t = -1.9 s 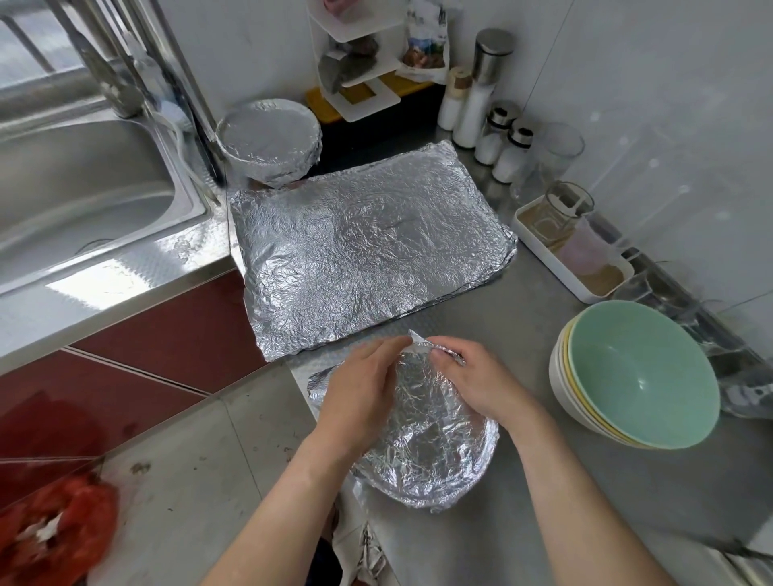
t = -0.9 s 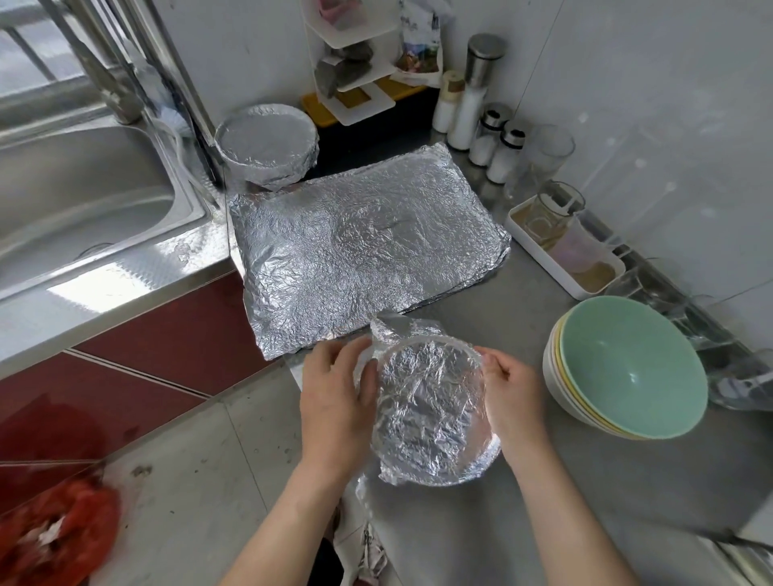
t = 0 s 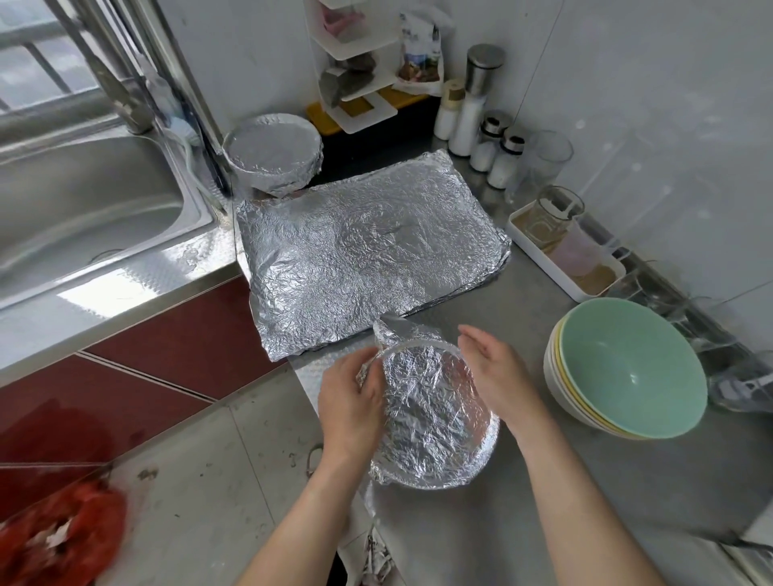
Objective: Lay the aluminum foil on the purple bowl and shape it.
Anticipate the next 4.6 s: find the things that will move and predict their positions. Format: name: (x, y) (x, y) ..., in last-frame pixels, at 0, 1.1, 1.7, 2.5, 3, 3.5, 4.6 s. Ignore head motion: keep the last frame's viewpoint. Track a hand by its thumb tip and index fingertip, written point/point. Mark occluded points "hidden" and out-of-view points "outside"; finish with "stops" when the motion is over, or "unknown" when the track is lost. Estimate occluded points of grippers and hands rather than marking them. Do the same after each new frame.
foil-covered purple bowl: (430, 413) (428, 420) (425, 418) (428, 403) (429, 404) (423, 404) (415, 399)
left hand: (379, 356)/(377, 341) (399, 350)/(404, 338) (404, 341)/(405, 342) (370, 350)/(383, 355) (374, 347)/(375, 332) (406, 324)/(404, 304) (352, 357)/(372, 367)
right hand: (458, 336)/(452, 325) (434, 348)/(422, 341) (443, 348)/(430, 345) (444, 326)/(438, 339) (457, 335)/(437, 333) (443, 322)/(421, 321) (503, 365)/(479, 355)

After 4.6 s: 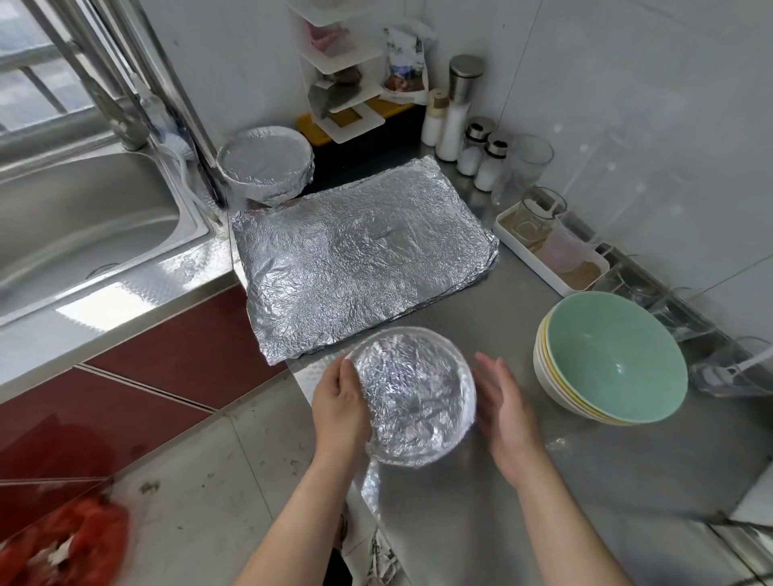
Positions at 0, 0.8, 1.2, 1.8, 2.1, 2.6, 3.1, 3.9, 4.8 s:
foil-covered purple bowl: (409, 395) (418, 390) (418, 409) (419, 413) (398, 385) (346, 280) (361, 263) (388, 278) (374, 269)
stack of aluminum foil sheets: (360, 255) (360, 255) (360, 255) (360, 255) (360, 255) (360, 255) (360, 234) (389, 246) (423, 360)
left hand: (347, 357)/(367, 365) (346, 363)/(354, 344) (353, 344)/(355, 335) (355, 358)/(382, 365) (326, 343)/(352, 359) (286, 265)/(306, 269) (281, 329)/(253, 319) (310, 311)/(271, 311) (299, 361)/(255, 348)
right hand: (493, 359)/(471, 351) (478, 354)/(449, 354) (498, 377)/(467, 372) (473, 385)/(449, 390) (454, 343)/(428, 351) (401, 241)/(382, 256) (402, 255)/(384, 263) (419, 275)/(404, 284) (405, 270)/(406, 284)

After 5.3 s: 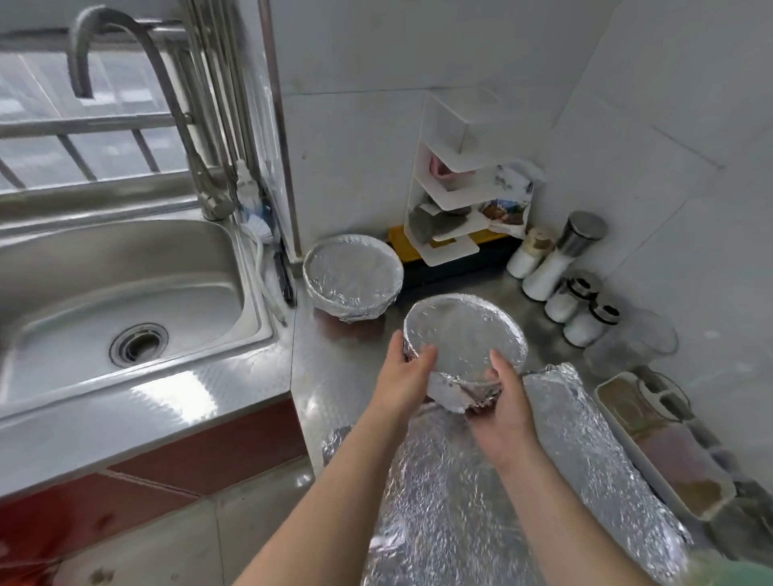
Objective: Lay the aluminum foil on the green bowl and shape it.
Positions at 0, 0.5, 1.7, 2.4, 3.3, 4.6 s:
foil-covered purple bowl: (465, 344) (451, 298) (463, 309) stops
stack of aluminum foil sheets: (507, 495) (507, 495) (509, 542) (421, 494) (424, 503) (508, 502)
single aluminum foil sheet: hidden hidden (507, 521) (439, 495) (441, 470) (359, 372)
left hand: (441, 349)/(437, 333) (431, 318)/(416, 305) (430, 454)/(413, 447) (363, 405)/(367, 397) (384, 375)/(386, 373) (240, 428)/(223, 397)
right hand: (484, 351)/(474, 358) (488, 300)/(483, 309) (539, 408)/(560, 380) (541, 509)/(588, 471) (559, 488)/(591, 464) (532, 554)/(584, 493)

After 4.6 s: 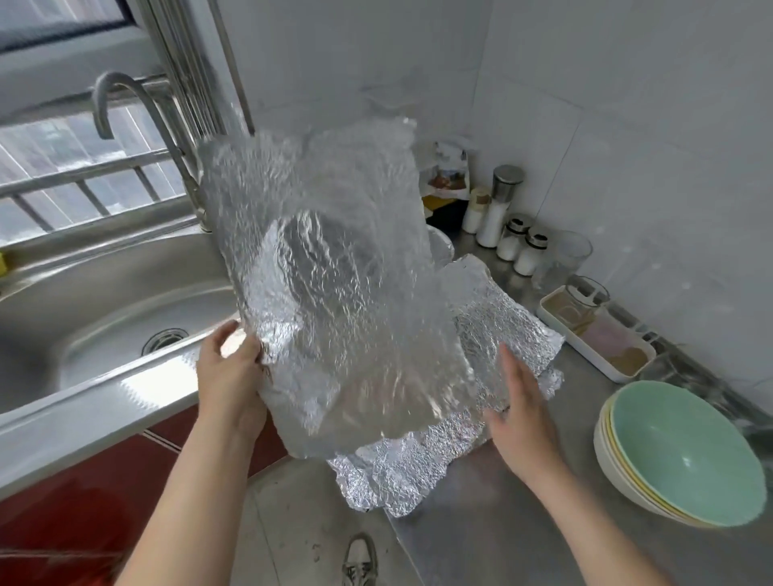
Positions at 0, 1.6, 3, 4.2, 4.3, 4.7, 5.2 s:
stack of aluminum foil sheets: (465, 375) (473, 334) stops
single aluminum foil sheet: (336, 290) (428, 439) (414, 388) (420, 388) (418, 387) (421, 389) (424, 396)
left hand: (258, 334)/(243, 318) (327, 493)/(348, 475) (341, 464)/(325, 471) (387, 464)/(380, 439) (393, 462)/(381, 441) (393, 464)/(381, 444) (365, 486)/(360, 439)
right hand: (486, 404)/(503, 339) (524, 458)/(508, 451) (509, 415)/(515, 404) (390, 495)/(392, 458) (405, 502)/(407, 457) (504, 477)/(499, 436) (512, 471)/(510, 443)

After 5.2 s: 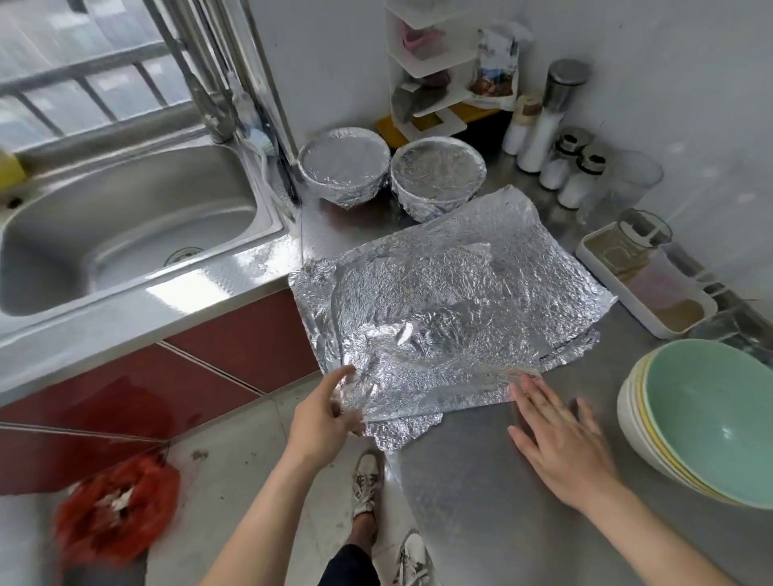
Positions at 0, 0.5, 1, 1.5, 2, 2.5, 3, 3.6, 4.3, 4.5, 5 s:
single aluminum foil sheet: (425, 332) (420, 335) (424, 328) (422, 331) (419, 330) (410, 299) (442, 304) (397, 300) (441, 230) (418, 96) (449, 263)
green bowl: (719, 420) (719, 420) (719, 420) (719, 420) (719, 420) (719, 420) (719, 420) (723, 420) (680, 289) (505, 268) hidden
left hand: (355, 415)/(354, 370) (348, 339)/(346, 319) (341, 347)/(321, 317) (335, 363)/(329, 322) (355, 382)/(364, 355) (348, 337)/(345, 299) (415, 315)/(463, 302) (390, 352)/(389, 312) (375, 251)/(372, 256) (326, 190)/(334, 172) (450, 348)/(455, 331)
right hand: (511, 417)/(515, 388) (498, 369)/(491, 347) (433, 360)/(447, 321) (434, 359)/(448, 328) (432, 355)/(446, 314) (471, 344)/(463, 321) (457, 290)/(455, 283) (636, 406)/(635, 416) (635, 324)/(628, 355) (499, 343)/(485, 342) (556, 318)/(531, 313)

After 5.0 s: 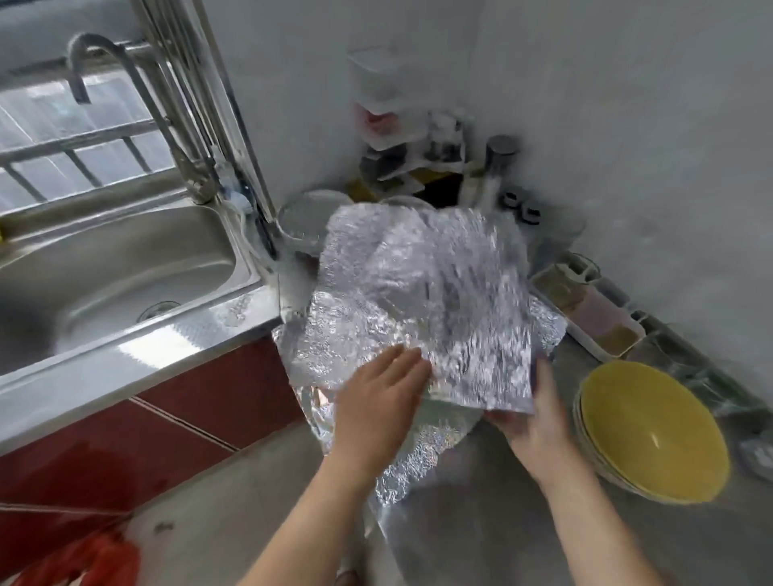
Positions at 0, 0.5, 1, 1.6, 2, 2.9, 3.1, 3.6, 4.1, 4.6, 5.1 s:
single aluminum foil sheet: (417, 304) (421, 331) (425, 330) (426, 366) (426, 368) (419, 374) (419, 369) (417, 371) (413, 372) (415, 380) (416, 381)
left hand: (422, 379)/(426, 364) (358, 423)/(379, 426) (402, 396)/(388, 405) (310, 392)/(324, 396) (350, 341)/(334, 370) (332, 355)/(330, 349) (326, 352)/(314, 326) (341, 382)/(335, 348) (448, 398)/(447, 354) (429, 423)/(431, 398) (423, 427)/(425, 410)
right hand: (510, 347)/(490, 344) (492, 370)/(499, 362) (499, 362)/(505, 355) (500, 399)/(504, 391) (504, 358)/(506, 364) (509, 351)/(511, 379) (503, 351)/(505, 361) (503, 372)/(522, 360) (493, 383)/(515, 360) (499, 384)/(520, 364) (503, 382)/(508, 375)

